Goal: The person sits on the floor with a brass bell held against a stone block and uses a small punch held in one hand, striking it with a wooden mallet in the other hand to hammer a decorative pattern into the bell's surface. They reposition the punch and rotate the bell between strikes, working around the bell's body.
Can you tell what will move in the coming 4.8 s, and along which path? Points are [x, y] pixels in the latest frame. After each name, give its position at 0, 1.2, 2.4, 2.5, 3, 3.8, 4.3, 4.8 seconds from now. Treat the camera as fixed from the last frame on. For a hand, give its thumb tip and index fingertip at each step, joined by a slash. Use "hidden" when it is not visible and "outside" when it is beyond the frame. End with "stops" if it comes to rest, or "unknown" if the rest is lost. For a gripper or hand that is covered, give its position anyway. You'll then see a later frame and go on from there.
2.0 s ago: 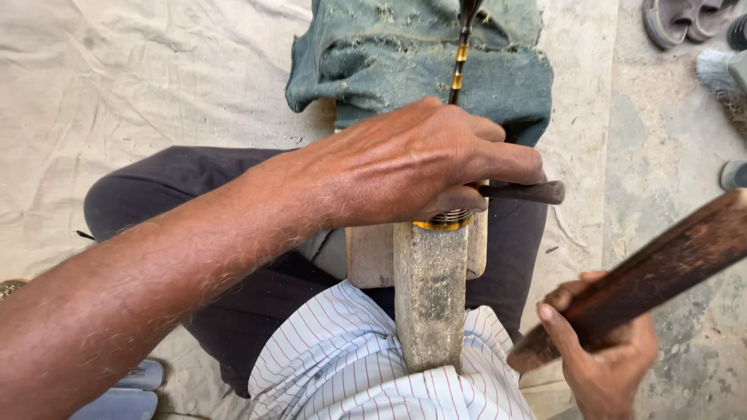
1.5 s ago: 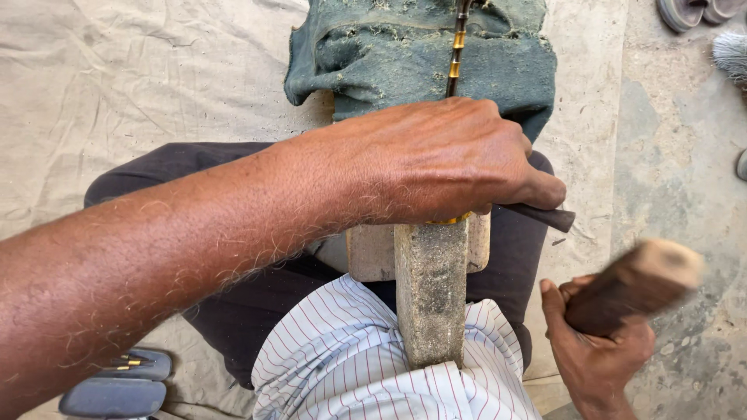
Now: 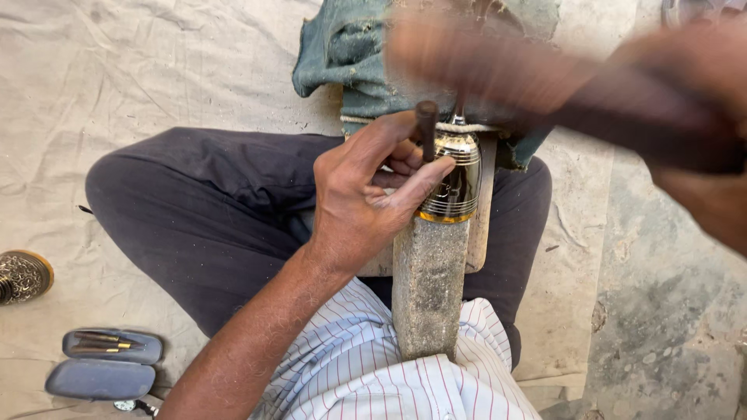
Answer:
dark wooden mallet stick: [572, 87] [672, 247] [667, 214] [626, 145] [559, 78] outside [741, 24] outside
small steel punch: [427, 138] [520, 131] [521, 159] [507, 144] [459, 118] [426, 116] [474, 109] [478, 113]
left hand: [446, 166]/[426, 116] [496, 170]/[528, 115] [488, 180]/[527, 140] [481, 175]/[515, 130] [467, 155]/[464, 97] [457, 138]/[427, 120] [480, 145]/[468, 97] [480, 149]/[474, 103]
right hand: [599, 125]/[601, 68] [595, 244]/[630, 215] [590, 231]/[609, 229] [590, 213]/[625, 192] [608, 131]/[628, 96] [648, 106]/[661, 66] [672, 90]/[664, 64] [655, 113]/[670, 80]

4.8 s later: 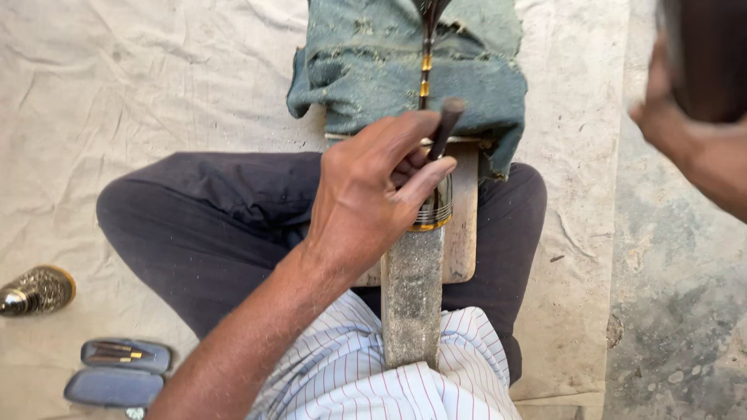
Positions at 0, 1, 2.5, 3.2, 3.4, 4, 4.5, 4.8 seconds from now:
dark wooden mallet stick: [708, 58] [633, 281] [541, 118] [682, 113] [714, 156] [612, 236] [650, 271] [585, 247]
small steel punch: [441, 135] [501, 214] [409, 165] [454, 155] [455, 156] [490, 202] [491, 226] [495, 224]
left hand: [446, 168]/[436, 127] [471, 205]/[502, 198] [435, 180]/[411, 158] [455, 186]/[451, 141] [453, 190]/[449, 147] [458, 206]/[488, 192] [456, 214]/[452, 210] [461, 209]/[472, 208]
right hand: [623, 128]/[632, 97] [557, 247]/[583, 247] [650, 128]/[638, 93] [642, 168]/[660, 140] [641, 177]/[663, 153] [567, 258]/[589, 254] [572, 259]/[593, 254] [573, 253]/[595, 252]

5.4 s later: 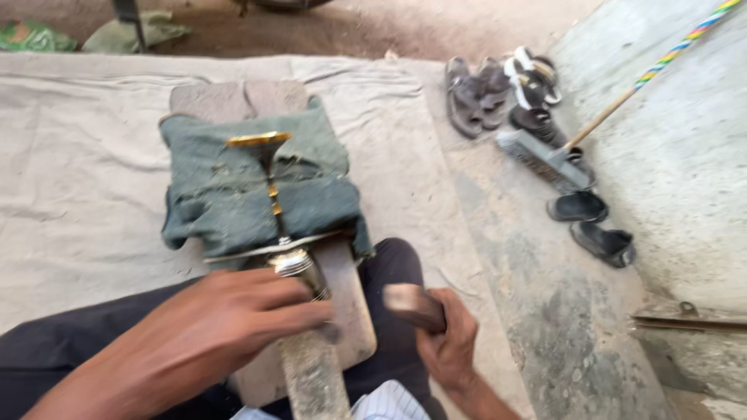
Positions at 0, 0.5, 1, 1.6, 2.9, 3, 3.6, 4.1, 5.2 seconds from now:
dark wooden mallet stick: [416, 307] [337, 276] [373, 270] [402, 298] [343, 192] [312, 183] [404, 199] [448, 249] [457, 216]
small steel punch: [327, 329] [248, 280] [265, 283] [138, 324] [263, 265] [261, 262] [297, 249] [356, 254] [337, 252]
left hand: [273, 331]/[326, 307] [257, 303]/[246, 270] [275, 298]/[256, 272] [141, 330]/[124, 312] [293, 268]/[271, 266] [293, 267]/[268, 260] [311, 264]/[289, 238] [334, 266]/[356, 239] [331, 273]/[339, 244]
right hand: [422, 313]/[427, 294] [342, 326]/[334, 295] [361, 317]/[355, 276] [344, 297]/[362, 287] [393, 209]/[372, 169] [377, 196]/[351, 157] [437, 207]/[438, 188] [426, 306]/[429, 288] [436, 273]/[455, 269]

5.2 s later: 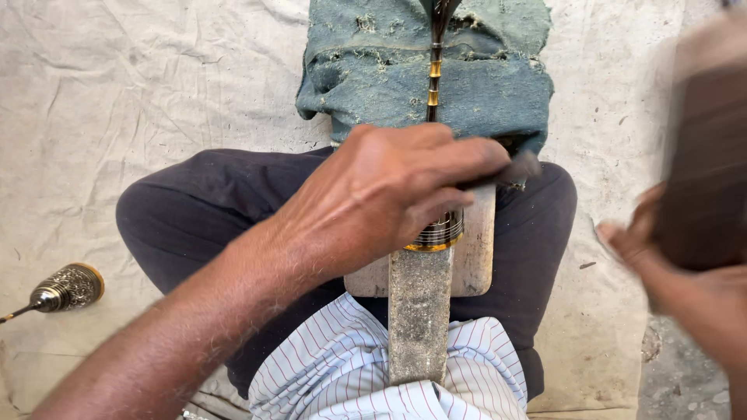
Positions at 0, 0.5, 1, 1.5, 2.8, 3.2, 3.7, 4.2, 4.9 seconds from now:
dark wooden mallet stick: [706, 157] [544, 75] [681, 64] [672, 56] [638, 229] [654, 215] [689, 153] [610, 134] [561, 98]
small steel punch: [496, 175] [419, 151] [431, 159] [394, 171] [339, 167] [400, 149] [453, 130] [479, 158] [427, 155]
left hand: [477, 201]/[504, 164] [439, 183]/[413, 135] [447, 188]/[428, 141] [427, 195]/[400, 159] [364, 183]/[346, 151] [415, 184]/[408, 135] [451, 176]/[467, 98] [462, 189]/[488, 127] [433, 196]/[424, 143]
right hand: [617, 233]/[651, 236] [582, 130]/[617, 92] [534, 141]/[554, 88] [608, 150]/[625, 95] [500, 247]/[540, 227] [514, 245]/[535, 237] [596, 249]/[618, 214] [657, 183]/[668, 137] [625, 132]/[621, 99]

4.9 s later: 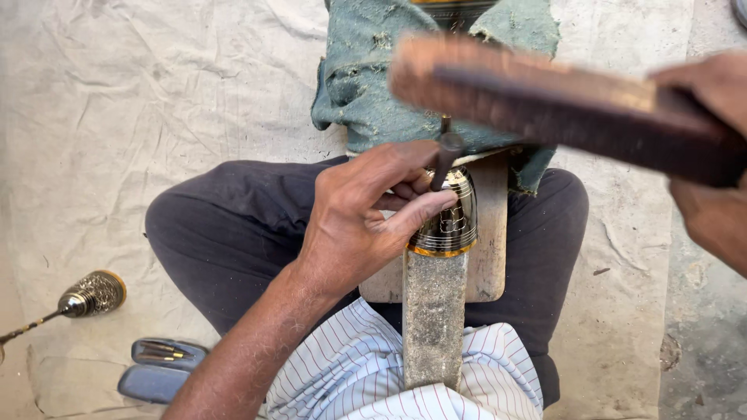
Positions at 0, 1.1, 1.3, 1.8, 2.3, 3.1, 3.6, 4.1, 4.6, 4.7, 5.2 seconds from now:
dark wooden mallet stick: [572, 107] [586, 42] [479, 146] [577, 75] [521, 57] [576, 82] [672, 115] [654, 146] [674, 264] [578, 239] [575, 282]
small steel punch: [444, 163] [398, 199] [405, 206] [440, 157] [446, 163] [488, 149] [489, 143] [512, 167] [530, 191] [535, 200] [357, 207]
left hand: [450, 202]/[441, 152] [428, 213]/[401, 194] [440, 210]/[419, 203] [471, 177]/[443, 171] [474, 178]/[450, 171] [490, 179]/[486, 155] [484, 181]/[477, 158] [497, 203]/[505, 157] [483, 208]/[515, 182] [483, 198]/[521, 183] [372, 219]/[369, 185]
right hand: [636, 139]/[632, 107] [562, 76]/outside [633, 163]/[570, 85] [710, 147]/[716, 60] [673, 172]/[676, 76] [653, 150]/[637, 99] [643, 152]/[644, 110] [627, 225]/[618, 195] [624, 262]/[646, 245] [575, 295]/[583, 268] [526, 312]/[545, 282]

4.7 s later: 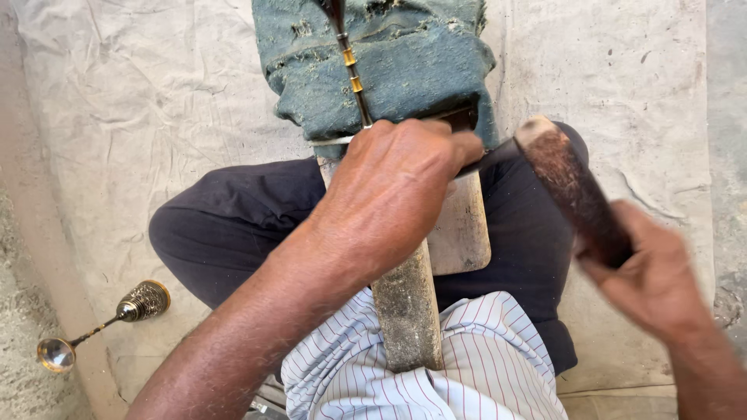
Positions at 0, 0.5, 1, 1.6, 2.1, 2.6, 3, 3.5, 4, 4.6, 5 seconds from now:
dark wooden mallet stick: [572, 192] [576, 239] [491, 158] [505, 168] [489, 154] [583, 176] outside outside outside outside outside
small steel punch: [488, 159] [321, 193] [357, 216] [336, 215] [370, 257] [321, 161] [383, 130] [351, 135] [377, 135] [335, 141] [340, 140]
black and gold long-stemmed brass bell: [362, 107] [362, 107] [369, 173] [369, 174] [375, 173] [341, 184] stops
left hand: [435, 164]/[472, 143] [338, 202]/[329, 170] [351, 228]/[340, 200] [353, 221]/[342, 198] [358, 238]/[365, 227] [345, 191]/[325, 142] [392, 174]/[381, 103] [373, 168]/[346, 116] [387, 173]/[364, 117] [363, 167]/[336, 147] [368, 169]/[336, 136]
right hand: [575, 253]/[580, 223] [527, 277]/[546, 243] [457, 239]/[458, 160] [453, 247]/[460, 173] [451, 228]/[456, 161] [526, 247]/[560, 173] [625, 222]/[663, 168] outside outside outside outside

